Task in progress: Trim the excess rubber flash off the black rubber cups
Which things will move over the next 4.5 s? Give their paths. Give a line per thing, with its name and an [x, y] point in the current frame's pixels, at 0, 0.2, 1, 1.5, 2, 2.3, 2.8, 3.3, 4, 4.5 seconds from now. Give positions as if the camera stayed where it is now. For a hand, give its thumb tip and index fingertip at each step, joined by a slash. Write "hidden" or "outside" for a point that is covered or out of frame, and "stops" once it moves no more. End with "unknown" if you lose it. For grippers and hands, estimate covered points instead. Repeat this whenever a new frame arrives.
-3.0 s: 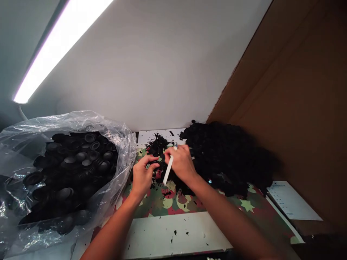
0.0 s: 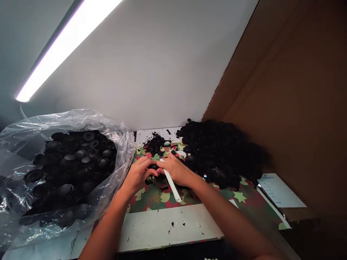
white flat trimming tool: [171, 183] [171, 182] [167, 185] [176, 175] [170, 179] [171, 169] [169, 182] [166, 178] [177, 176] [182, 172]
black rubber cup: [153, 167] [154, 166] [156, 162] [154, 159] [159, 165] [159, 166] [156, 167] [157, 167] [157, 161] [161, 161]
left hand: [160, 169]/[157, 169] [159, 161]/[155, 168] [151, 134]/[150, 147] [154, 152]/[151, 163] [160, 157]/[154, 168] [160, 157]/[152, 168] [156, 157]/[149, 169] [159, 158]/[153, 169] [161, 164]/[157, 156] [161, 163]/[158, 159]
right hand: [155, 169]/[162, 173] [156, 166]/[163, 172] [160, 164]/[163, 170] [164, 155]/[159, 156] [162, 160]/[159, 163] [168, 156]/[166, 159] [159, 165]/[156, 167] [160, 162]/[158, 166] [163, 158]/[160, 162] [165, 155]/[168, 165]

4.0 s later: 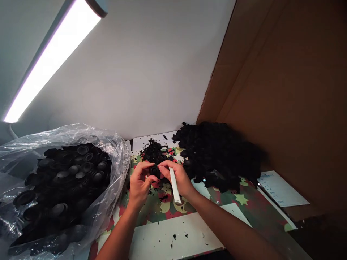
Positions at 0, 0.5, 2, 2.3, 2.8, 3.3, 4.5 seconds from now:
white flat trimming tool: [175, 185] [180, 181] [178, 189] [176, 193] [186, 175] [181, 187] [180, 186]
left hand: [158, 175]/[153, 165] [157, 173]/[154, 169] [151, 172]/[148, 167] [153, 174]/[149, 169] [145, 172]/[148, 166] [149, 172]/[149, 166] [151, 172]/[148, 167]
right hand: [159, 167]/[157, 171] [161, 164]/[165, 174] [155, 176]/[158, 181] [161, 169]/[159, 174] [166, 163]/[168, 169] [157, 177]/[159, 182] [156, 176]/[158, 182]

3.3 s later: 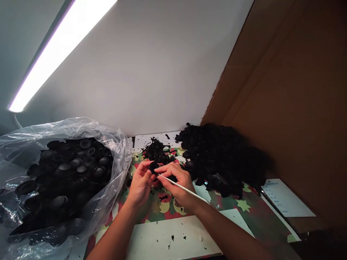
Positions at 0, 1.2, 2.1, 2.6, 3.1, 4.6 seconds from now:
white flat trimming tool: [183, 188] [182, 187] [190, 166] [186, 167] [181, 177] [183, 170]
black rubber cup: hidden hidden hidden [163, 174] [156, 171] [154, 170]
left hand: [151, 170]/[151, 164] [153, 171]/[150, 166] [129, 166]/[135, 161] [156, 179]/[159, 173] [159, 172]/[157, 168] [156, 170]/[152, 161]
right hand: [159, 176]/[161, 182] [158, 175]/[160, 181] [172, 160]/[176, 166] [167, 163]/[170, 168] [165, 171]/[164, 175] [169, 162]/[167, 165]

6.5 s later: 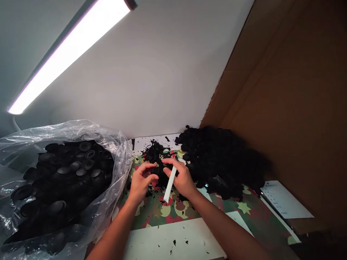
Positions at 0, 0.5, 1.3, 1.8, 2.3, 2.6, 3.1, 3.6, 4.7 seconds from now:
white flat trimming tool: [170, 183] [165, 190] [171, 184] [168, 195] [178, 180] [176, 190] [182, 195] [170, 198] [174, 202]
black rubber cup: [157, 170] [152, 173] [150, 176] [151, 178] [152, 176] [154, 173] [156, 173] [155, 172] [153, 176]
left hand: [159, 174]/[156, 167] [156, 171]/[154, 174] [156, 175]/[152, 177] [158, 176]/[154, 179] [159, 177]/[153, 174] [159, 178]/[153, 169] [160, 178]/[154, 171] [154, 171]/[155, 166] [157, 177]/[158, 176]
right hand: [164, 168]/[161, 165] [160, 171]/[156, 173] [165, 167]/[162, 169] [160, 175]/[156, 177] [171, 162]/[169, 168] [163, 170]/[160, 176] [160, 171]/[160, 180] [159, 175]/[156, 177] [157, 178]/[162, 186]

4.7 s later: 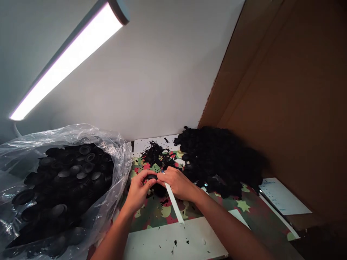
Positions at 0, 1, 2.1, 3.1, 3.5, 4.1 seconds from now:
white flat trimming tool: [173, 202] [169, 194] [183, 195] [192, 181] [188, 181] [193, 179]
black rubber cup: [152, 178] [154, 173] [157, 174] [155, 171] [155, 173] [159, 175]
left hand: [157, 178]/[157, 177] [148, 168]/[149, 159] [157, 176]/[156, 171] [158, 175]/[153, 166] [159, 177]/[154, 170] [157, 177]/[155, 172]
right hand: [157, 179]/[162, 187] [161, 173]/[163, 181] [162, 171]/[164, 180] [165, 169]/[168, 175] [162, 173]/[165, 179] [174, 161]/[175, 168]

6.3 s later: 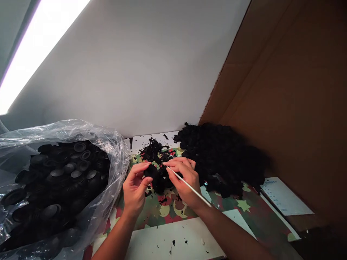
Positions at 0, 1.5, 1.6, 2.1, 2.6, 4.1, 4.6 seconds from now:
white flat trimming tool: [189, 186] [188, 196] [188, 196] [185, 198] [191, 189] [191, 162] [190, 167]
black rubber cup: [151, 172] [151, 171] [152, 171] [154, 172] [155, 173] [91, 174] [91, 174]
left hand: [151, 176]/[148, 167] [151, 176]/[148, 166] [151, 176]/[148, 166] [153, 176]/[151, 165] [153, 177]/[151, 166] [78, 175]/[89, 168] [158, 168]/[156, 162]
right hand: [168, 169]/[165, 174] [162, 179]/[162, 185] [162, 180]/[161, 186] [162, 179]/[159, 183] [164, 176]/[163, 182] [174, 157]/[177, 163] [168, 160]/[167, 163]

